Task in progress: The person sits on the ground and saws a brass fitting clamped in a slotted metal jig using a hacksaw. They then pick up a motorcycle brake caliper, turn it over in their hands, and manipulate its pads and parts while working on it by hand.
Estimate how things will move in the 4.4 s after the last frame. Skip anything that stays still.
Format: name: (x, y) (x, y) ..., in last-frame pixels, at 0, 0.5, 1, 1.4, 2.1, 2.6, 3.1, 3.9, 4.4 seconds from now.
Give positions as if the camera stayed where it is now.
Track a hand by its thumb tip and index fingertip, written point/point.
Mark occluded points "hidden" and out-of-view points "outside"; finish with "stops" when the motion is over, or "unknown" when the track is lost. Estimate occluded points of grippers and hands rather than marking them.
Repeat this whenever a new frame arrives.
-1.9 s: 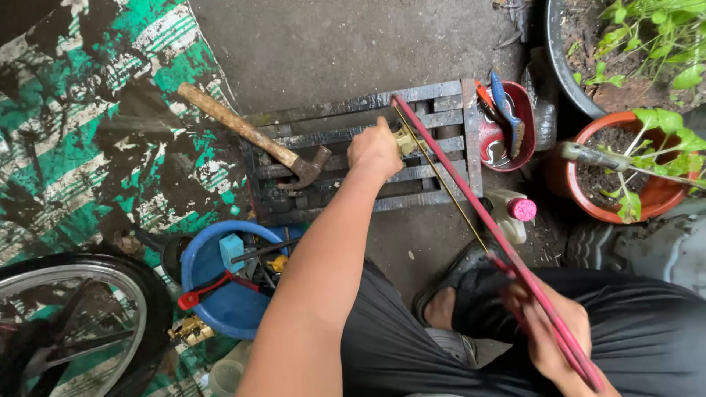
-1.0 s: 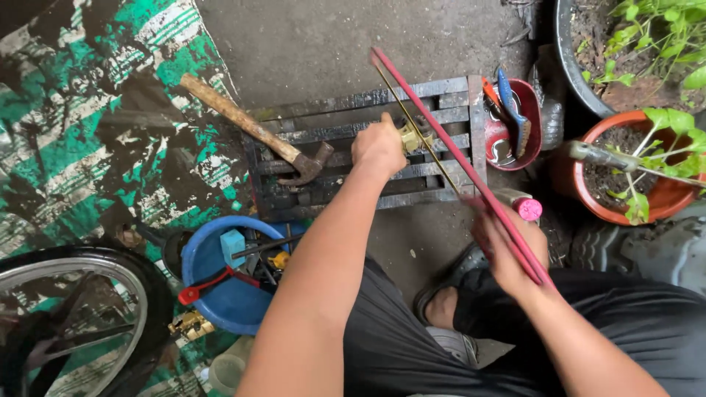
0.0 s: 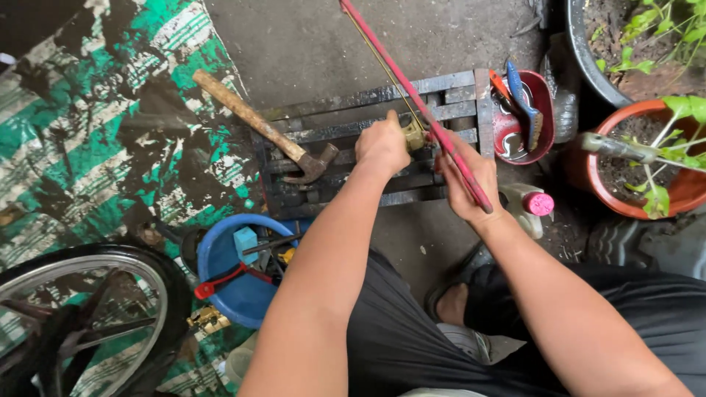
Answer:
red-framed hacksaw: (417, 99) (461, 161) (552, 130) (538, 141) (501, 164) (480, 176) (527, 129) (469, 145) (445, 141)
brass-colored brake caliper: (411, 136) (417, 139) (409, 150) (407, 158) (416, 149) (421, 141) (407, 118) (410, 111) (413, 107)
left hand: (399, 154)/(388, 120) (405, 159)/(394, 123) (390, 173)/(387, 130) (389, 178)/(384, 134) (403, 174)/(387, 131) (406, 163)/(395, 136) (389, 146)/(375, 104) (387, 126)/(374, 84) (394, 123)/(383, 84)
right hand: (438, 156)/(433, 133) (477, 225)/(475, 201) (585, 246)/(573, 202) (567, 233)/(552, 193) (540, 251)/(524, 216) (509, 241)/(497, 247) (554, 227)/(524, 203) (505, 226)/(493, 201) (455, 245)/(469, 179)

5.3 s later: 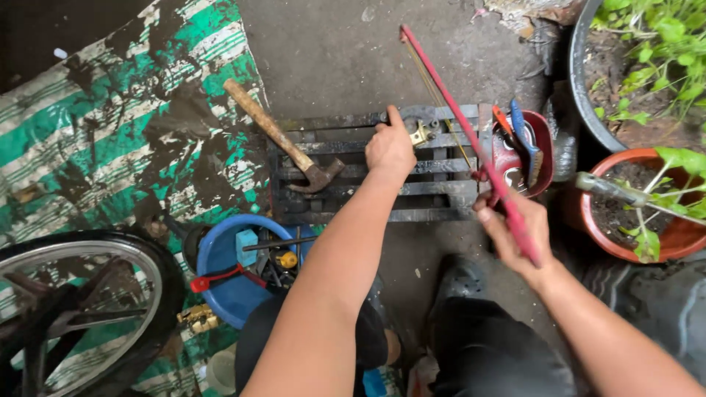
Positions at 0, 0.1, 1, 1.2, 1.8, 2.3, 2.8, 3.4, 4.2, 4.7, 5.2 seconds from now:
red-framed hacksaw: (472, 139) (474, 144) (448, 131) (450, 136) (453, 146) (468, 161) (479, 148) (476, 150) (460, 162) (446, 163) (465, 202)
brass-colored brake caliper: (417, 131) (415, 131) (418, 128) (417, 127) (413, 128) (420, 146) (402, 161) (400, 155) (405, 155) (408, 153) (410, 151)
left hand: (404, 156)/(387, 107) (402, 153)/(384, 107) (392, 133)/(381, 103) (393, 132)/(381, 102) (395, 144)/(381, 105) (404, 164)/(382, 127) (388, 188)/(380, 170) (393, 182)/(377, 170) (383, 170)/(380, 148) (393, 169)/(382, 144) (400, 167)/(385, 143)
right hand: (477, 212)/(479, 176) (481, 210)/(475, 209) (463, 206)/(454, 208) (463, 209)/(462, 216) (482, 232)/(473, 210) (498, 238)/(487, 217) (514, 237)/(498, 216) (512, 236)/(495, 210) (488, 234)/(482, 205) (470, 229)/(463, 204) (474, 260)/(474, 239)

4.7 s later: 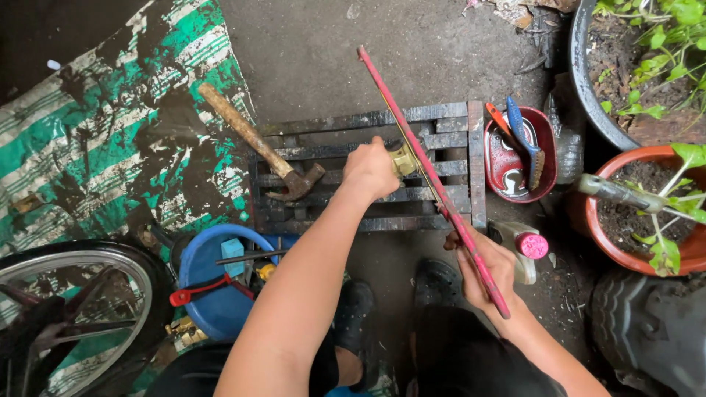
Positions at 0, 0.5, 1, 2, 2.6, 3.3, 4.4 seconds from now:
red-framed hacksaw: (434, 176) (457, 218) (426, 157) (474, 234) (446, 179) (455, 193) (436, 156)
right hand: (460, 249)/(453, 221) (465, 282)/(466, 258) (447, 228)/(439, 202) (484, 302)/(482, 285) (472, 246)/(460, 240) (480, 259)/(469, 236) (459, 219)/(449, 211)

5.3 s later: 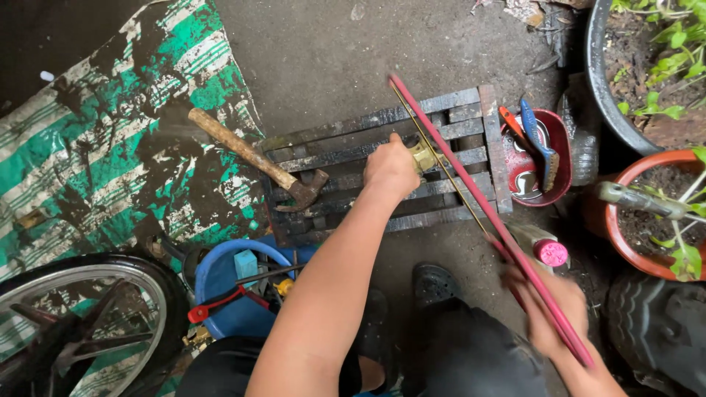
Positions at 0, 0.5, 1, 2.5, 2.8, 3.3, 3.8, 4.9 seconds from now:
red-framed hacksaw: (491, 214) (444, 145) (442, 140) (449, 145) (518, 250) (442, 136) (435, 145) (498, 225)
left hand: (408, 177)/(393, 147) (403, 175)/(388, 144) (405, 177)/(393, 146) (405, 174)/(391, 141) (409, 176)/(393, 142) (403, 160)/(396, 144) (401, 151)/(403, 150) (408, 153)/(406, 145)
right hand: (513, 283)/(510, 257) (468, 208)/(455, 212) (470, 203)/(461, 198) (476, 205)/(462, 210) (545, 331)/(541, 302) (469, 199)/(455, 193) (464, 211)/(448, 206) (529, 297)/(515, 279)

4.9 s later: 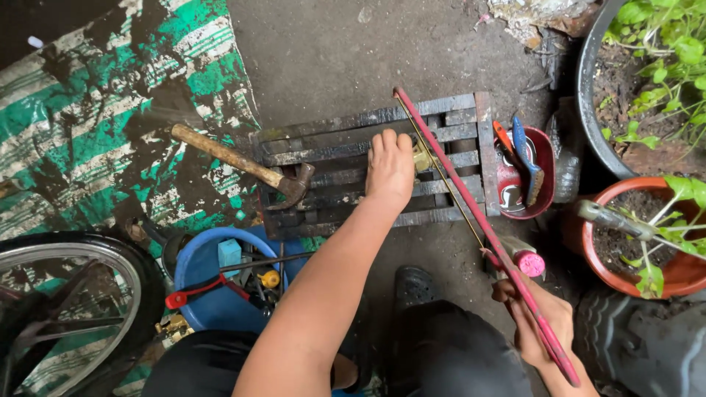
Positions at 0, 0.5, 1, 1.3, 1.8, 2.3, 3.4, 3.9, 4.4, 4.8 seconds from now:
red-framed hacksaw: (488, 230) (435, 143) (442, 150) (478, 210) (434, 130) (494, 222) (439, 152) (496, 218) (435, 120) (507, 247)
left hand: (404, 155)/(403, 146) (404, 151)/(402, 152) (400, 162)/(403, 150) (399, 163)/(403, 149) (404, 154)/(404, 153) (406, 161)/(406, 152) (405, 159)/(403, 160) (408, 155)/(409, 146) stops
right hand: (512, 301)/(500, 283) (452, 205)/(446, 187) (462, 219)/(455, 199) (501, 285)/(496, 264) (454, 193)/(444, 189) (516, 288)/(506, 285) (463, 218)/(453, 220) (523, 294)/(510, 279) (458, 188)/(449, 165) (541, 330)/(529, 301)

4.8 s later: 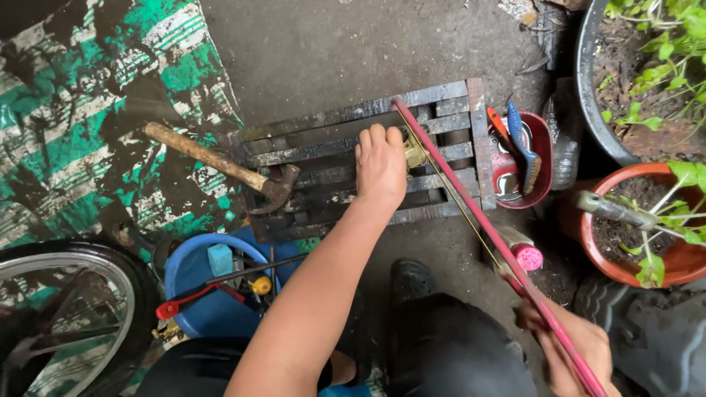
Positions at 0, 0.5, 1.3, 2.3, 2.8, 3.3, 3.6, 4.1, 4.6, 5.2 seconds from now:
red-framed hacksaw: (501, 244) (469, 199) (502, 243) (424, 113) (467, 187) (502, 248) (427, 126) (499, 247) (508, 252) (422, 132)
right hand: (536, 329)/(524, 299) (497, 277)/(486, 260) (542, 337)/(531, 307) (454, 185)/(437, 160) (490, 252)/(483, 233) (536, 339)/(532, 320) (454, 192)/(446, 202) (527, 322)/(511, 287) (542, 333)/(528, 308) (450, 193)/(444, 175)

